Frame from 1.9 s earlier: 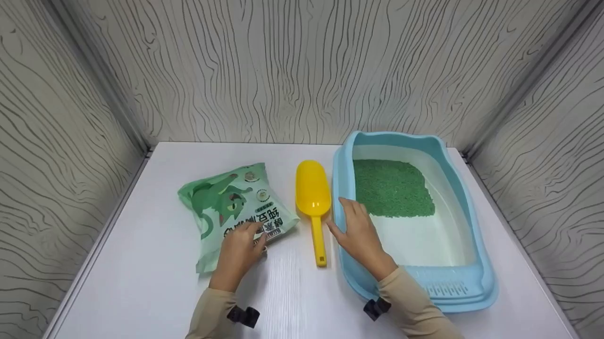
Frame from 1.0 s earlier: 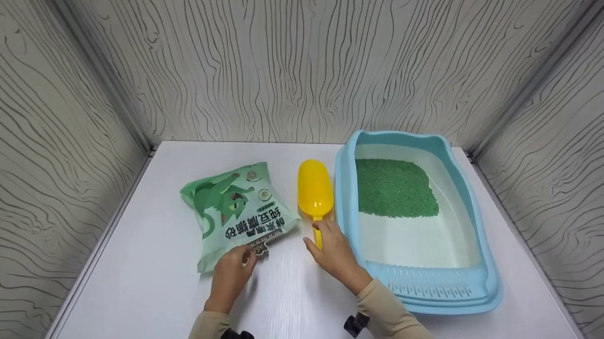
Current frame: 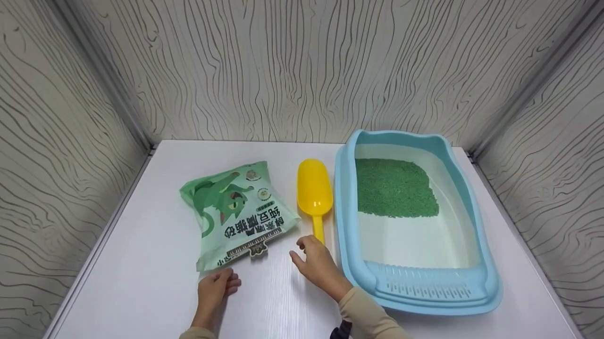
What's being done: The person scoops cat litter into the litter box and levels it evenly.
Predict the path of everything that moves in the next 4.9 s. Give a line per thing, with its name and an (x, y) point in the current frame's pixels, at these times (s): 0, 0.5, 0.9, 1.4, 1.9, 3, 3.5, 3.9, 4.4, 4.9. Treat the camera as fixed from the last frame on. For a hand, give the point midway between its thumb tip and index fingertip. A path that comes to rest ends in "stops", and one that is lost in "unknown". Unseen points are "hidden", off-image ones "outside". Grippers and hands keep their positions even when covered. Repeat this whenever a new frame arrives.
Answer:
metal bag clip: (254, 245) (254, 245) (254, 245) (254, 245) (254, 245) (254, 245) (254, 246) (257, 251) (265, 255) (269, 261)
left hand: (240, 279) (230, 270) stops
right hand: (301, 257) (298, 262) (292, 265) (284, 264) (273, 264) (271, 258) (272, 260) (275, 265) (282, 270) (284, 273)

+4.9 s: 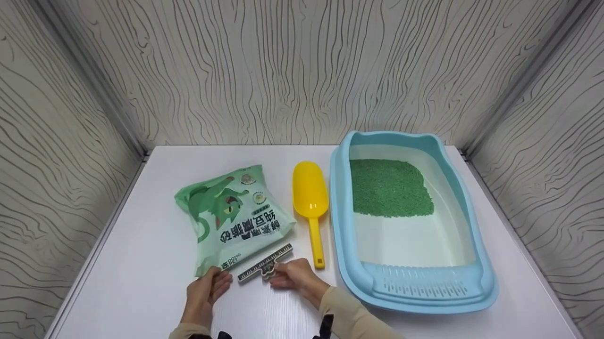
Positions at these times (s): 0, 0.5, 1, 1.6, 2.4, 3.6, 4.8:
metal bag clip: (265, 265) (268, 269) (271, 274) (272, 276) stops
left hand: (230, 277) (230, 277) (230, 277) (230, 277) (235, 280) (247, 262) (255, 247)
right hand: (281, 277) (285, 282) (287, 286) (289, 287) (290, 287) (291, 277) (283, 262)

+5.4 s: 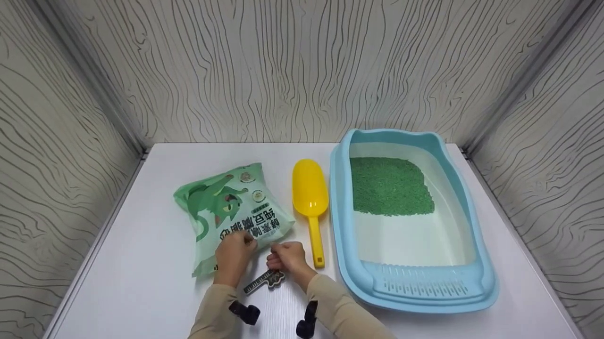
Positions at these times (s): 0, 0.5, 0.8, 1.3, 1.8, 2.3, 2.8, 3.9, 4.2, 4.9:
left hand: (261, 250) (263, 254) (264, 256) (260, 257) (256, 257) (255, 256) (251, 250) (248, 240) stops
right hand: (278, 257) (270, 257) (268, 259) (269, 264) (271, 268) (274, 270) (275, 271) (276, 272) (280, 269) (300, 254)

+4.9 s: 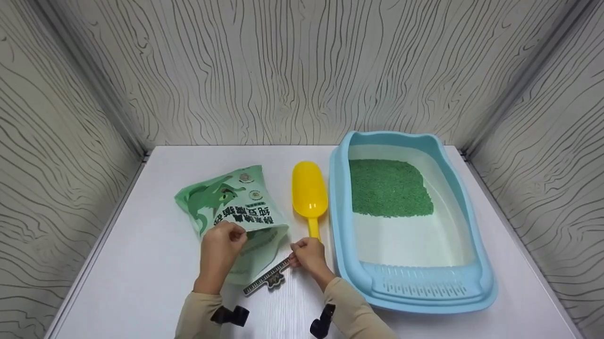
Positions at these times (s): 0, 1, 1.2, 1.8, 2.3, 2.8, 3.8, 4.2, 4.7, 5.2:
yellow plastic scoop: (311, 203) (311, 203) (309, 203) (310, 203) (311, 203) (309, 202) (305, 201) (303, 202) (299, 207) (296, 211)
right hand: (299, 256) (315, 252) (316, 250) (321, 248) (321, 247) (321, 245) (320, 246) (319, 247) (320, 253) (322, 258)

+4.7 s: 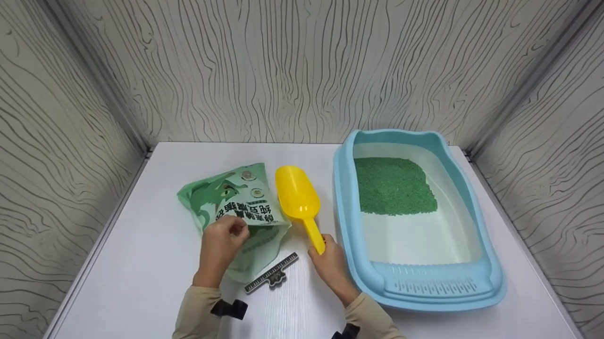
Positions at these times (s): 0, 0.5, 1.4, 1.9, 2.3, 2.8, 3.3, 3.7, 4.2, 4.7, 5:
yellow plastic scoop: (301, 205) (298, 209) (301, 227) (305, 244) (310, 255) (297, 263) (286, 251) (272, 244) (266, 242) (268, 237) (272, 232)
left hand: (251, 235) (251, 236) (251, 236) (251, 235) (251, 232) (250, 228) (250, 225) (250, 223) (251, 221) (252, 207) (256, 200)
right hand: (321, 252) (324, 257) (339, 273) (352, 284) (363, 293) (347, 298) (327, 286) (309, 277) (299, 277) (303, 273) (305, 266)

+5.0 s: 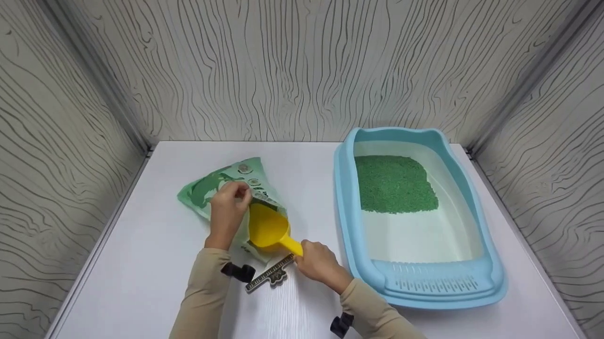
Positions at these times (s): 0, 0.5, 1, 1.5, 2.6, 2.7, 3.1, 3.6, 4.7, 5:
yellow plastic scoop: (272, 231) (271, 231) (275, 232) (287, 247) (269, 239) (267, 237) (265, 231) (266, 232) (270, 238) (271, 238)
left hand: (256, 198) (259, 207) stops
right hand: (305, 265) (304, 264) (313, 263) (323, 277) (300, 261) (295, 259) (290, 258) (293, 265) (299, 274) (301, 275)

